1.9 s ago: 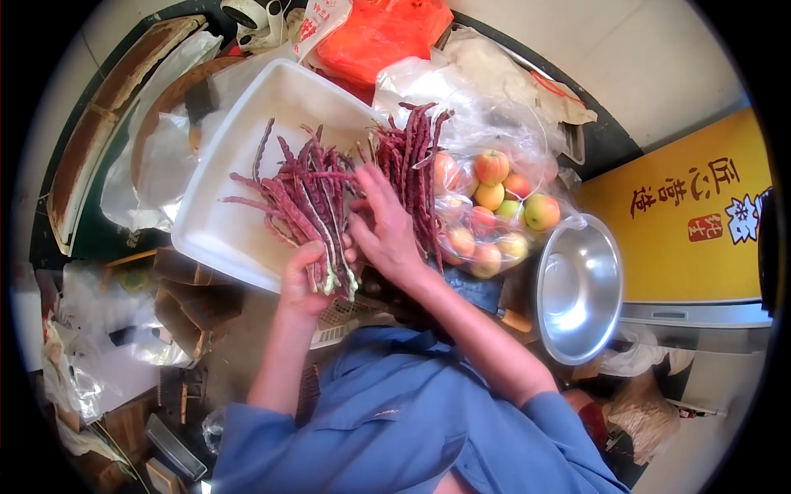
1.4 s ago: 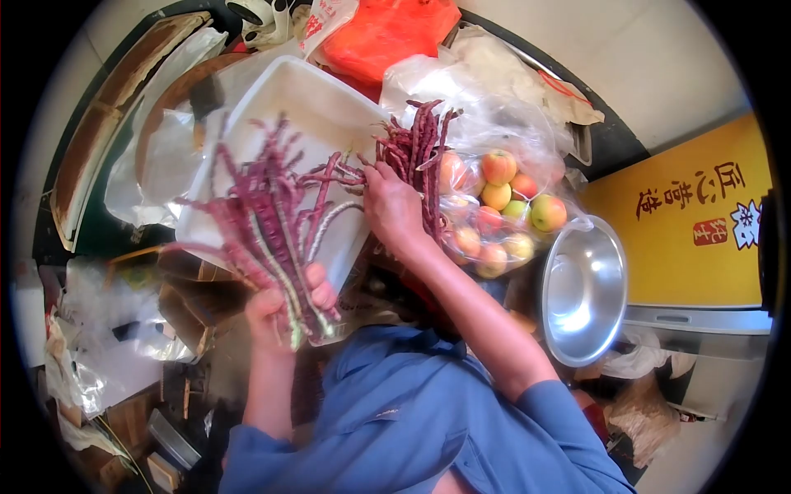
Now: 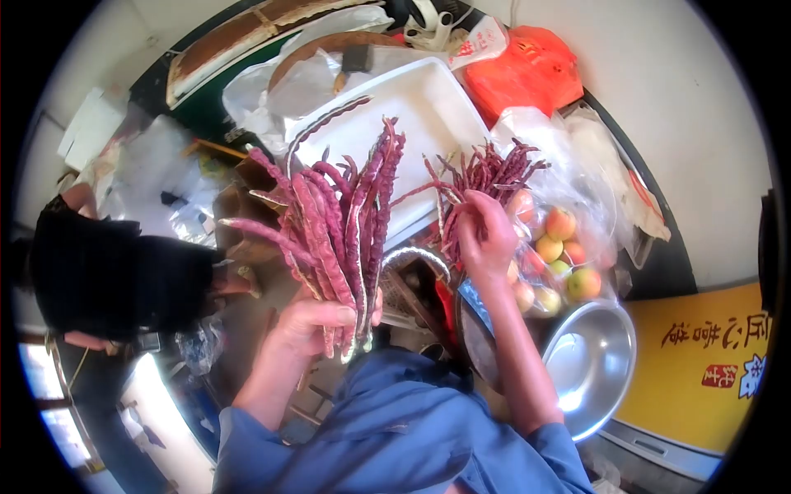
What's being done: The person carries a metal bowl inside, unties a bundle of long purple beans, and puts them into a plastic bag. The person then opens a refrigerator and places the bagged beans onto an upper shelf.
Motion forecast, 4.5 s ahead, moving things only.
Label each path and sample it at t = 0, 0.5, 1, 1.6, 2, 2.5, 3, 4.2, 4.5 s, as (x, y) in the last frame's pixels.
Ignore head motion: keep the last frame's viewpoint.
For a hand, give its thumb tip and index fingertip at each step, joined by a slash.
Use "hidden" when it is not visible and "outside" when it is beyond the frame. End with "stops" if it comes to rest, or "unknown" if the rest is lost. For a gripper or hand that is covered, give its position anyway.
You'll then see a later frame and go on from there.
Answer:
bunch of long purple beans: (341, 241) (299, 347) (276, 356) (280, 393) (301, 394) (350, 348) (360, 346) (316, 300) (315, 282)
left hand: (348, 316)/(375, 283) (319, 401)/(340, 364) (286, 412)/(302, 386) (280, 428)/(284, 429) (270, 342)/(325, 398) (345, 373)/(336, 384) (360, 363)/(329, 333) (318, 289)/(326, 259) (310, 273)/(327, 255)
right hand: (468, 217)/(471, 197) (378, 360)/(376, 327) (303, 395)/(261, 389) (292, 413)/(247, 380) (322, 421)/(296, 366) (350, 363)/(339, 315) (368, 349)/(354, 314) (280, 275)/(313, 238) (278, 248)/(321, 222)

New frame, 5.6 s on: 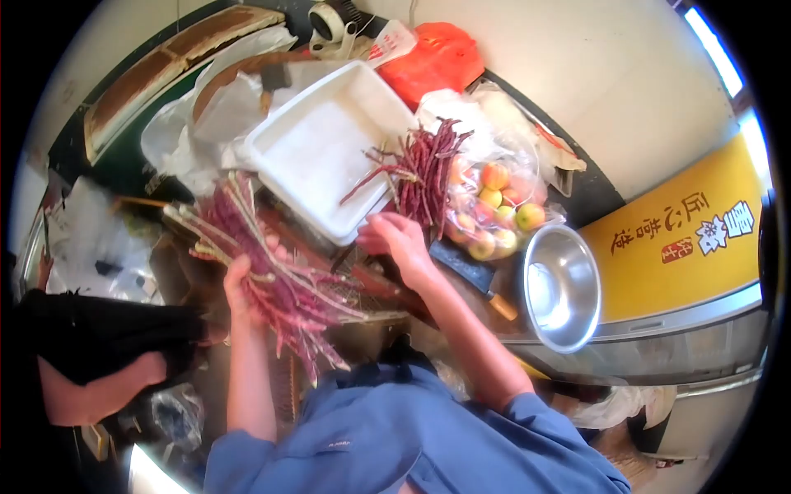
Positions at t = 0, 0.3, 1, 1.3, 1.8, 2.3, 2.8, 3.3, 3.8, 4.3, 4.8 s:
bunch of long purple beans: (267, 274) (283, 271) (340, 242) (359, 237) (395, 211) (400, 203) (407, 199) (409, 194) (397, 208) (366, 217) (363, 218)
clear plastic bag: hidden hidden hidden hidden (520, 135) (518, 134) (546, 134) (551, 127) (479, 129) (431, 178) (447, 203)
left hand: (242, 257)/(266, 229) (259, 260)/(278, 223) (322, 228)/(322, 197) (337, 219)/(331, 193) (384, 189)/(365, 179) (390, 181)/(374, 172) (400, 181)/(385, 167) (400, 178)/(389, 160) (382, 191)/(380, 167) (346, 201)/(353, 180) (348, 203)/(352, 176)
right hand: (377, 215)/(367, 220) (415, 209)/(408, 207) (522, 108)/(522, 106) (533, 128)/(537, 129) (494, 122)/(500, 119) (531, 117)/(529, 117) (565, 103)/(561, 104) (556, 98)/(552, 102) (455, 166)/(454, 157) (480, 148)/(484, 145) (478, 165)/(482, 165)

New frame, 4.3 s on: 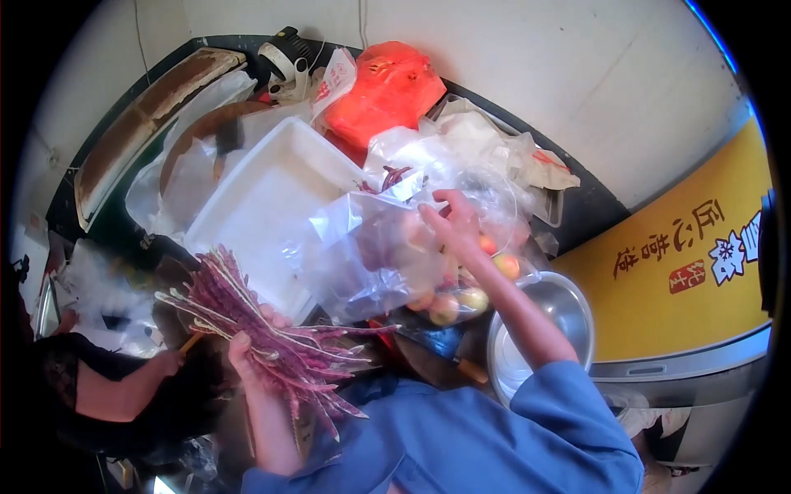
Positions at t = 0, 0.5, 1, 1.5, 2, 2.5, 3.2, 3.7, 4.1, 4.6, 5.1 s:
bunch of long purple beans: (269, 341) (269, 340) (280, 337) (281, 341) (290, 333) (256, 360) (329, 413) (385, 471) outside outside (425, 491)
clear plastic bag: (365, 257) (388, 282) (383, 292) (362, 298) (369, 298) (357, 325) (395, 408) (419, 440) (442, 453) (463, 465) (456, 468)
left hand: (242, 336)/(259, 297) (247, 335)/(259, 292) (262, 331)/(277, 294) (267, 333)/(283, 310) (280, 331)/(295, 307) (248, 355)/(270, 328) (323, 408)/(338, 370) (390, 466)/(399, 440) outside/(409, 467) outside/(428, 478) (431, 491)/(435, 476)
right hand: (421, 210)/(431, 202) (418, 234)/(432, 225) (414, 290)/(426, 269) (403, 301)/(404, 289) (404, 299)/(406, 304) (393, 329)/(397, 340) (400, 438)/(397, 441) (433, 458)/(428, 461) (451, 461)/(447, 466) (455, 457)/(451, 461) (426, 475)/(428, 473)

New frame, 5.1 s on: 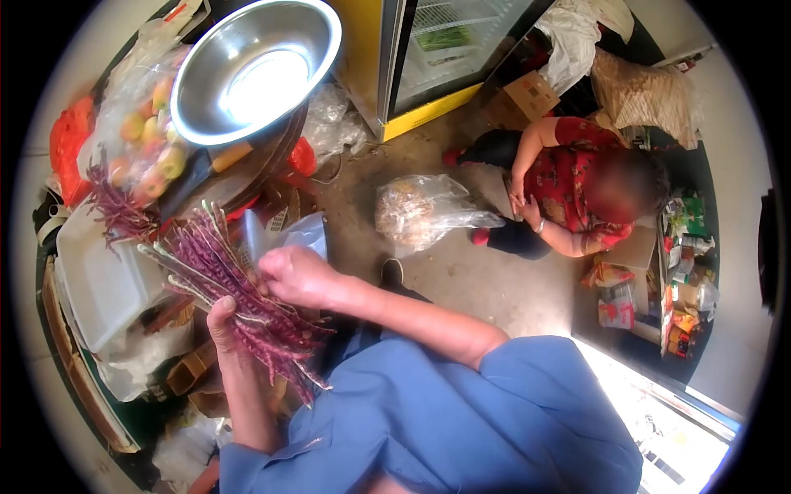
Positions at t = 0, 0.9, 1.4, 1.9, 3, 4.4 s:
bunch of long purple beans: (245, 303) (223, 289) (223, 291) (204, 291) (205, 289) (188, 285)
clear plastic bag: (287, 241) (253, 234) (259, 242) (241, 256) (239, 257) (274, 260)
left hand: (228, 298)/(252, 275) (203, 282)/(227, 263) (203, 286)/(229, 266) (187, 289)/(205, 250) (192, 287)/(211, 253) (164, 281)/(179, 239)
right hand: (268, 281)/(274, 277) (257, 272)/(266, 273) (251, 269)/(258, 273) (264, 247)/(265, 251) (253, 258)/(257, 260) (358, 257)/(359, 258)

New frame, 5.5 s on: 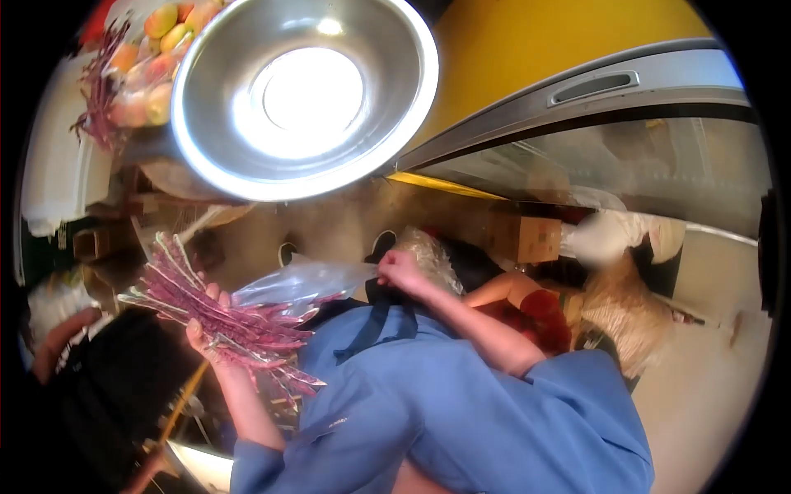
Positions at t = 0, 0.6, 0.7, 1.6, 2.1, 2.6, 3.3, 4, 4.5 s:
bunch of long purple beans: (222, 324) (240, 358) (237, 356) (236, 345) (236, 343) (233, 348) (256, 336) (282, 319) (286, 310)
clear plastic bag: (303, 284) (305, 304) (308, 303) (292, 296) (282, 312) (304, 309) (321, 299) (336, 301) (339, 298)
left hand: (193, 322)/(200, 274) (217, 358)/(217, 313) (215, 357)/(215, 310) (215, 353)/(216, 302) (218, 347)/(225, 300) (216, 351)/(225, 304) (249, 340)/(267, 299) (275, 323)/(291, 292) (273, 318)/(292, 280)
right hand: (378, 269)/(379, 270) (373, 288)/(374, 289) (374, 288)/(375, 288) (361, 267)/(356, 231) (295, 290)/(295, 285) (319, 283)/(319, 281) (331, 248)/(325, 240) (337, 284)/(324, 274) (338, 284)/(326, 270)

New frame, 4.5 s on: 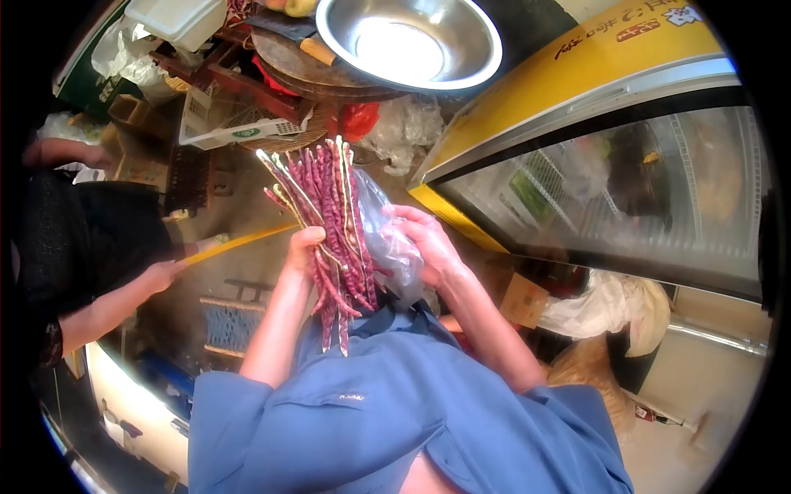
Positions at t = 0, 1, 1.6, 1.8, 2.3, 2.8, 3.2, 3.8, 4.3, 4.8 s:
bunch of long purple beans: (330, 232) (296, 234) (280, 238) (280, 239) (359, 261) (370, 260) (357, 248) (356, 250) (343, 235) (318, 233)
clear plastic bag: (388, 240) (398, 243) (398, 235) (414, 219) (383, 172) (372, 183) (362, 186) (362, 217) (337, 214) (303, 215)
left hand: (318, 230)/(345, 210) (281, 224)/(306, 206) (267, 227)/(292, 214) (267, 233)/(295, 215) (354, 266)/(388, 251) (369, 260)/(393, 261) (347, 238)/(377, 240) (340, 218)/(350, 217) (325, 203)/(330, 210) (304, 206)/(283, 202)
right hand: (394, 226)/(387, 211) (450, 224)/(446, 217) (463, 216)/(457, 214) (476, 202)/(469, 204) (426, 154)/(418, 163) (418, 175)/(408, 184) (416, 208)/(406, 219) (395, 243)/(383, 258) (377, 247)/(377, 266) (368, 246)/(371, 249)

